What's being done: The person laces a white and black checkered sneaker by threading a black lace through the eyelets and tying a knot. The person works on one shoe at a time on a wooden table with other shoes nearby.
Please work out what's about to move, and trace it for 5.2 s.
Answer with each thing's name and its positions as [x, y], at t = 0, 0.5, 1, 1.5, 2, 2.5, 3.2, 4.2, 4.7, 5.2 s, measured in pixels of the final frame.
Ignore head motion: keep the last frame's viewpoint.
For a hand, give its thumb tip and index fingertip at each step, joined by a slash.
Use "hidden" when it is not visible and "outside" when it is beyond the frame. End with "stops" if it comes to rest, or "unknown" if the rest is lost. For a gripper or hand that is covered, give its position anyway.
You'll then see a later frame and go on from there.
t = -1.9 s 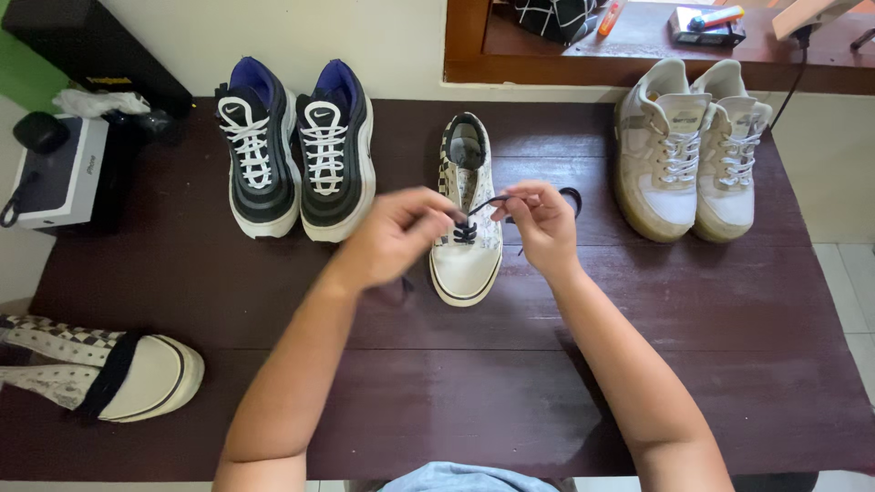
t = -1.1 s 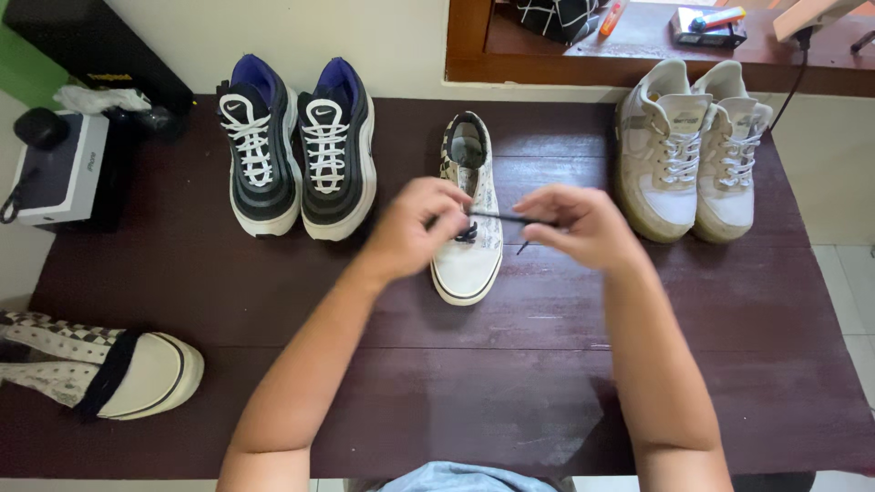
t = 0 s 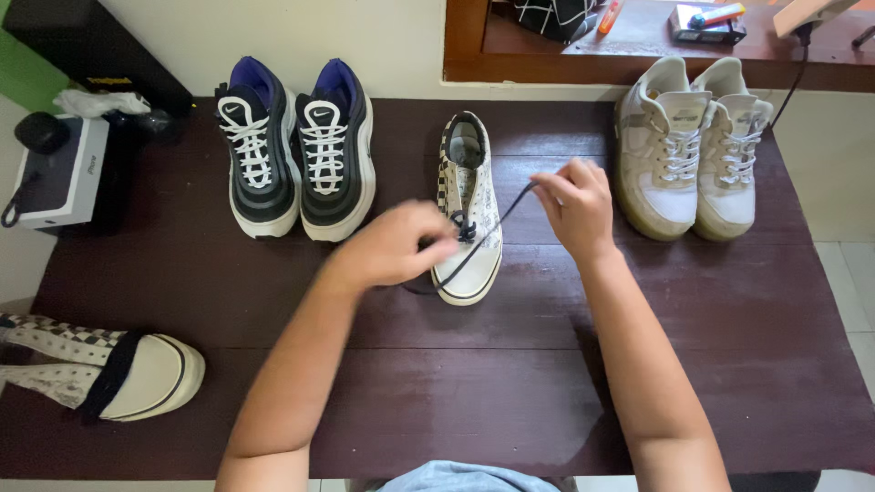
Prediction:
left hand: [448, 251]/[448, 243] [465, 217]/[471, 206] [466, 213]/[469, 212] [466, 217]/[470, 213] [472, 217]/[473, 213] [475, 211]/[472, 206] [474, 213]/[471, 208] [461, 210]/[469, 197] [406, 179]/[399, 175] [469, 217]/[471, 210]
right hand: [538, 188]/[539, 181] [518, 203]/[506, 208] [509, 203]/[498, 206] [493, 216]/[489, 209] [484, 218]/[493, 215] [485, 223]/[489, 207] [483, 234]/[483, 205] [506, 222]/[489, 205] stops

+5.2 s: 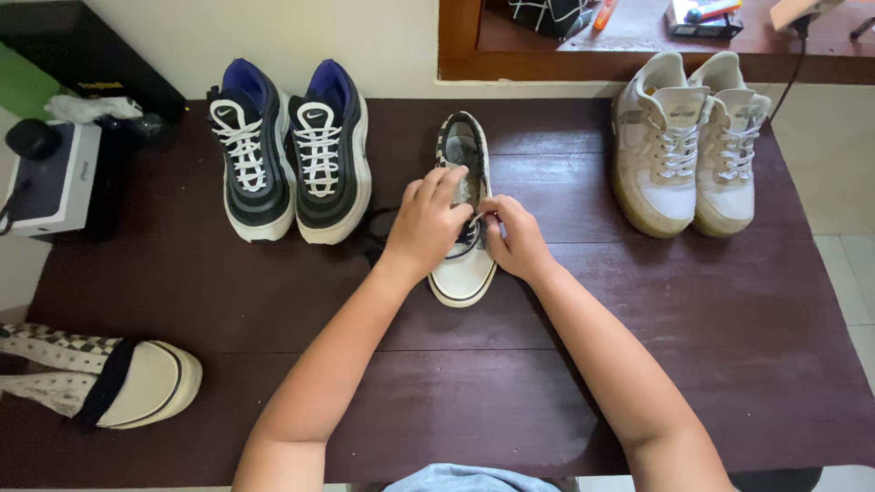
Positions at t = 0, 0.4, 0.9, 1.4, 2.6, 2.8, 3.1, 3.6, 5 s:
left hand: [462, 217]/[464, 210] [388, 186]/[382, 182] [454, 216]/[460, 208] [409, 194]/[403, 192] [448, 249]/[440, 237] [447, 248]/[439, 233] [432, 233]/[435, 229] [449, 220]/[445, 227] [440, 207]/[436, 201]
right hand: [494, 218]/[484, 208] [490, 218]/[483, 208] [490, 220]/[482, 206] [487, 221]/[480, 208] [455, 273]/[458, 255] [460, 278]/[469, 265] [514, 243]/[517, 238] [478, 230]/[476, 223] [467, 225]/[464, 199]

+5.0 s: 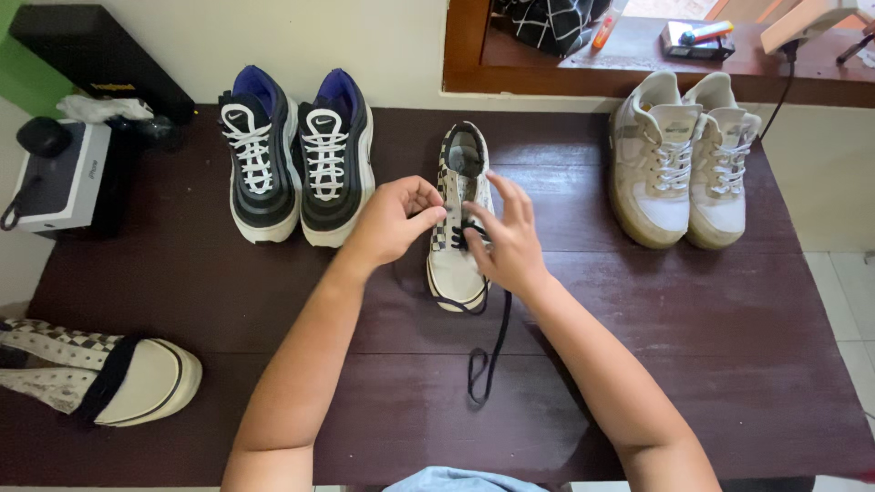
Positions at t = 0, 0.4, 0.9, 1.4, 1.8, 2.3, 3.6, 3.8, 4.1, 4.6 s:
left hand: [445, 213]/[440, 206] [447, 221]/[440, 216] [443, 218]/[435, 216] [453, 224]/[446, 221] [447, 222]/[464, 202] [449, 232]/[458, 209] [447, 229]/[449, 214] [443, 221]/[448, 213] stops
right hand: [470, 231]/[468, 206] [466, 233]/[463, 207] [466, 238]/[461, 218] [470, 232]/[462, 213] [466, 223]/[466, 215] [474, 225]/[472, 216] [502, 202]/[504, 206] [563, 180]/[563, 180] [491, 218]/[486, 203] [549, 184]/[548, 181]

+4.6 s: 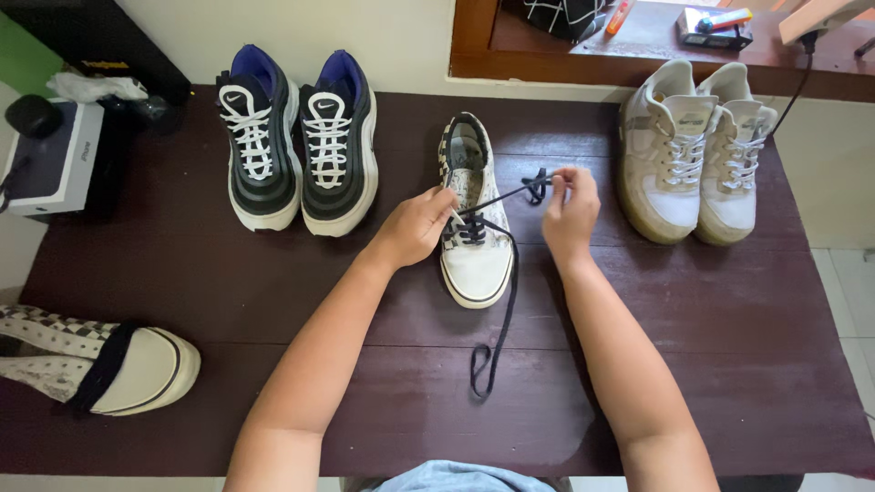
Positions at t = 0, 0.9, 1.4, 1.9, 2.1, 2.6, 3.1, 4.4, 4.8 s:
left hand: [450, 208]/[452, 205] [450, 207]/[451, 206] [452, 208]/[452, 204] [452, 207]/[461, 189] [473, 218]/[475, 200] [474, 237]/[480, 223] [400, 184]/[377, 197] [459, 216]/[467, 212] [460, 215]/[469, 208]
right hand: [554, 176]/[554, 173] [520, 196]/[520, 191] [498, 216]/[506, 205] [524, 195]/[518, 197] [518, 203]/[516, 210] [541, 173]/[542, 178] [553, 193]/[550, 209] [522, 196]/[529, 182] [501, 209]/[499, 193]

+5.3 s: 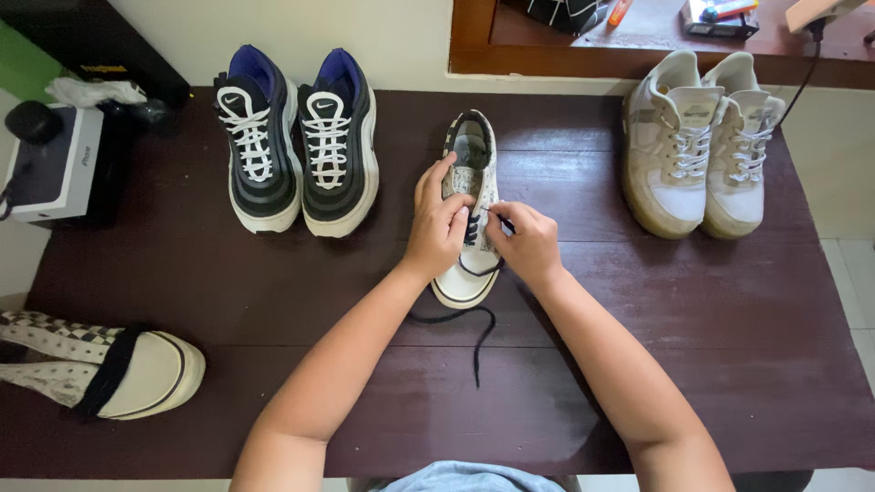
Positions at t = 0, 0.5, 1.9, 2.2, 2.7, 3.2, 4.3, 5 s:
left hand: [464, 210]/[471, 206] [473, 207]/[477, 197] [468, 207]/[456, 203] [371, 207]/[364, 203] [472, 214]/[466, 203] [386, 201]/[375, 196] [470, 213]/[466, 208] [469, 243]/[472, 246]
right hand: [489, 215]/[493, 207] [486, 211]/[488, 197] [503, 218]/[490, 193] [505, 214]/[491, 194] [500, 213]/[487, 194] [498, 215]/[483, 191] [496, 205]/[482, 199] [504, 199]/[485, 181]

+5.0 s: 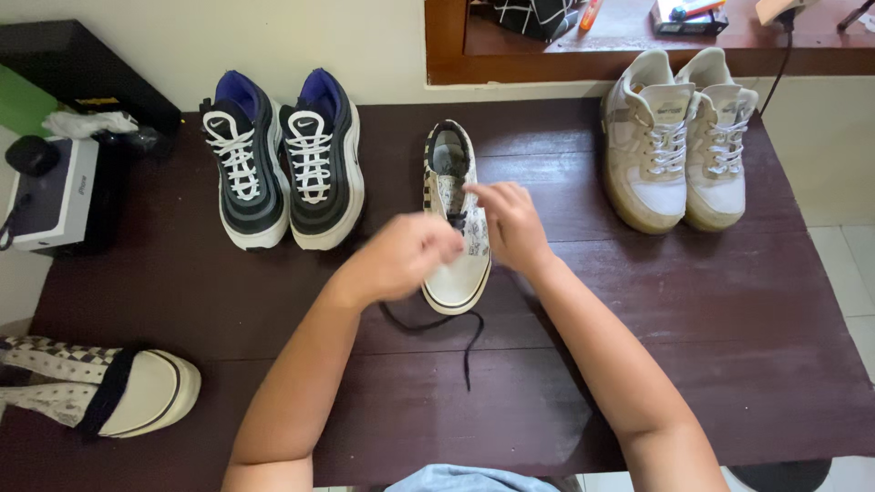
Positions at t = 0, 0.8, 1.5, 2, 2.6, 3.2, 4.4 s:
black shoelace: [457, 224] [451, 239] [455, 232] [453, 232] [448, 237] stops
left hand: [451, 247]/[456, 251] [433, 228]/[425, 236] [373, 191]/[373, 203] [398, 203]/[392, 205] [439, 224]/[436, 262] [412, 178]/[426, 186] [432, 216]/[446, 198]
right hand: [488, 202]/[467, 186] [455, 235]/[459, 225] [514, 183]/[507, 183] [464, 229]/[472, 233] [448, 237]/[451, 229] [447, 235]/[450, 218] [460, 223]/[450, 211]

